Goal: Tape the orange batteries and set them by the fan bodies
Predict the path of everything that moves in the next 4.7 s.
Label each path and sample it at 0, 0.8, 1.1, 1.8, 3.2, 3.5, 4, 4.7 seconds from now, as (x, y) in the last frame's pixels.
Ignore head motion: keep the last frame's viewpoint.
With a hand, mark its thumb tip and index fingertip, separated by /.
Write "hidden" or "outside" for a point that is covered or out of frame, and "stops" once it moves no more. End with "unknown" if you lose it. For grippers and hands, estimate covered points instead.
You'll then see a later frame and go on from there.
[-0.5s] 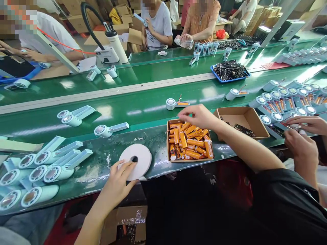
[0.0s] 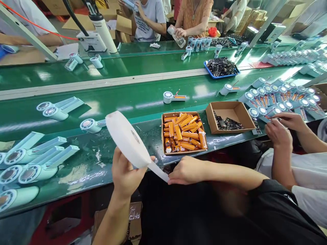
white tape roll: (128, 140) (157, 146) (156, 146) (161, 145) (176, 171) (131, 154) (135, 155) (135, 155)
light blue fan body: (61, 111) (61, 111) (61, 111) (61, 111) (61, 111) (61, 111) (92, 101) (163, 106)
orange battery: hidden (208, 129) (203, 122) (189, 116) (225, 107) (217, 126) (224, 134) (168, 95)
left hand: (146, 154)/(137, 144) (155, 161)/(160, 150) (154, 162)/(159, 150) (157, 160)/(163, 150) (170, 176)/(171, 166) (130, 157)/(128, 147) (100, 106)/(98, 105) (159, 111)/(161, 112)
right hand: (169, 186)/(174, 182) (203, 135)/(210, 128) (202, 127)/(211, 123) (196, 122)/(200, 123) (220, 113)/(219, 108) (217, 129)/(226, 117) (224, 134)/(235, 136) (167, 100)/(167, 94)

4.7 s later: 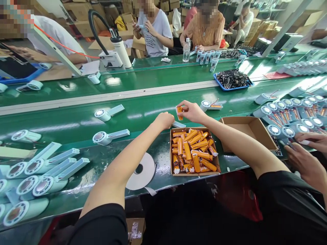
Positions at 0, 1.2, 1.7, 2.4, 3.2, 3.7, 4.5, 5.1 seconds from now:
white tape roll: (140, 170) (140, 170) (140, 170) (140, 170) (150, 166) (141, 166) (172, 172) (166, 171)
light blue fan body: (174, 123) (174, 114) (177, 116) (185, 115) (212, 111) stops
orange battery: (180, 112) (177, 117) hidden hidden (223, 114) stops
orange battery: hidden hidden hidden hidden hidden (194, 138) (212, 153) (198, 165)
left hand: (169, 124)/(171, 125) (170, 113)/(172, 110) (171, 120)/(174, 111) (173, 122)/(175, 119) (152, 179)/(152, 171) (158, 182)/(145, 168) (168, 187)/(175, 174) (157, 185)/(173, 174)
right hand: (177, 115)/(177, 109) (175, 120)/(175, 117) (180, 118)/(181, 117) (189, 119)/(187, 118) (179, 203)/(172, 186) (195, 148)/(191, 148) (213, 160)/(215, 154) (199, 177)/(194, 157)

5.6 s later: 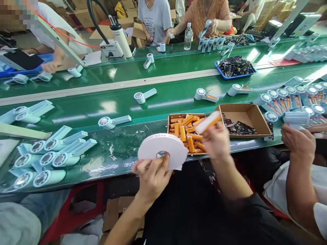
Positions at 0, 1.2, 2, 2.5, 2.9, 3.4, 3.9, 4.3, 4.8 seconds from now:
white tape roll: (162, 152) (138, 147) (138, 147) (127, 156) (129, 139) (154, 143) (159, 148) (158, 149) (162, 167)
light blue fan body: (144, 97) hidden (161, 101) (182, 94) stops
orange battery: (208, 122) (174, 93) (170, 104) (190, 95) stops
orange battery: hidden hidden hidden hidden hidden (191, 144) (191, 138) (181, 143) (258, 110)
right hand: (210, 126)/(212, 121) (175, 95)/(172, 89) (167, 106)/(166, 105) (172, 131)/(166, 127) (174, 177)/(177, 170) (188, 147)/(187, 139) (192, 144)/(192, 134) (180, 152)/(177, 139) (250, 112)/(249, 105)

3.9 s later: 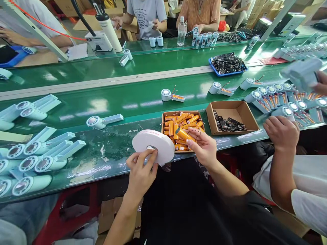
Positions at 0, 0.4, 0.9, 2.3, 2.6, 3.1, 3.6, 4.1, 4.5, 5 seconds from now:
white tape roll: (153, 146) (152, 148) (157, 165) (137, 155) stops
light blue fan body: (102, 122) (102, 122) (102, 122) (161, 106) (165, 103) (163, 105) (165, 104) (167, 103) (169, 103) (172, 101)
light blue fan body: (39, 112) (39, 112) (39, 112) (39, 112) (39, 112) (53, 100) (71, 103) (81, 103) (81, 102) (110, 132)
orange battery: (185, 135) (175, 141) (252, 105) (163, 104) hidden hidden hidden hidden hidden hidden
left hand: (153, 159)/(157, 151) (149, 162)/(157, 152) (158, 182)/(158, 167) (159, 100)/(160, 101) (161, 99)/(162, 99) (77, 107)/(63, 99) (80, 106)/(73, 101) (87, 103)/(78, 99) (86, 101)/(78, 95) (96, 135)/(105, 130)
right hand: (186, 141)/(186, 131) (175, 150)/(171, 137) (242, 108)/(241, 100) (163, 106)/(160, 102) (162, 110)/(162, 107) (166, 108)/(164, 108) (170, 108)/(168, 107) (172, 106)/(170, 107) (174, 106)/(172, 106) (177, 106)/(175, 105)

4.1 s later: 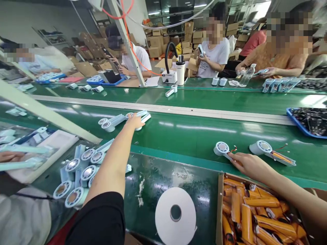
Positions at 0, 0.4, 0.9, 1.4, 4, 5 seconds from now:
light blue fan body: (225, 151) (227, 152) (231, 151) (236, 152) (280, 154) (280, 154)
light blue fan body: (142, 120) (142, 119) (151, 156) (139, 170) stops
light blue fan body: (134, 115) (134, 115) (134, 115) (151, 123) (135, 181) (135, 181)
left hand: (146, 123)/(141, 117) (146, 121)/(143, 114) (144, 162)/(152, 158) (154, 129)/(157, 125) unknown
right hand: (232, 160)/(226, 156) (235, 160)/(229, 157) (240, 162)/(234, 157) (245, 162)/(239, 159) outside outside

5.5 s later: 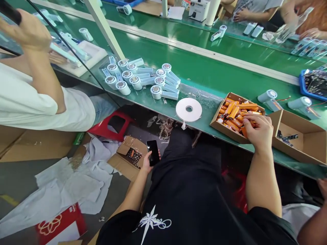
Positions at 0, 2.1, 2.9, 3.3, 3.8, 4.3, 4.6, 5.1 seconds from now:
white tape roll: (189, 110) (189, 110) (189, 110) (189, 110) (189, 110) (189, 110) (190, 108) (199, 102)
right hand: (245, 119)/(243, 119) (245, 122)/(240, 119) (246, 118)/(242, 117) (246, 119)/(243, 117) (244, 118)/(242, 117) (246, 119)/(241, 117) (251, 117)/(247, 116) (227, 119)/(220, 116)

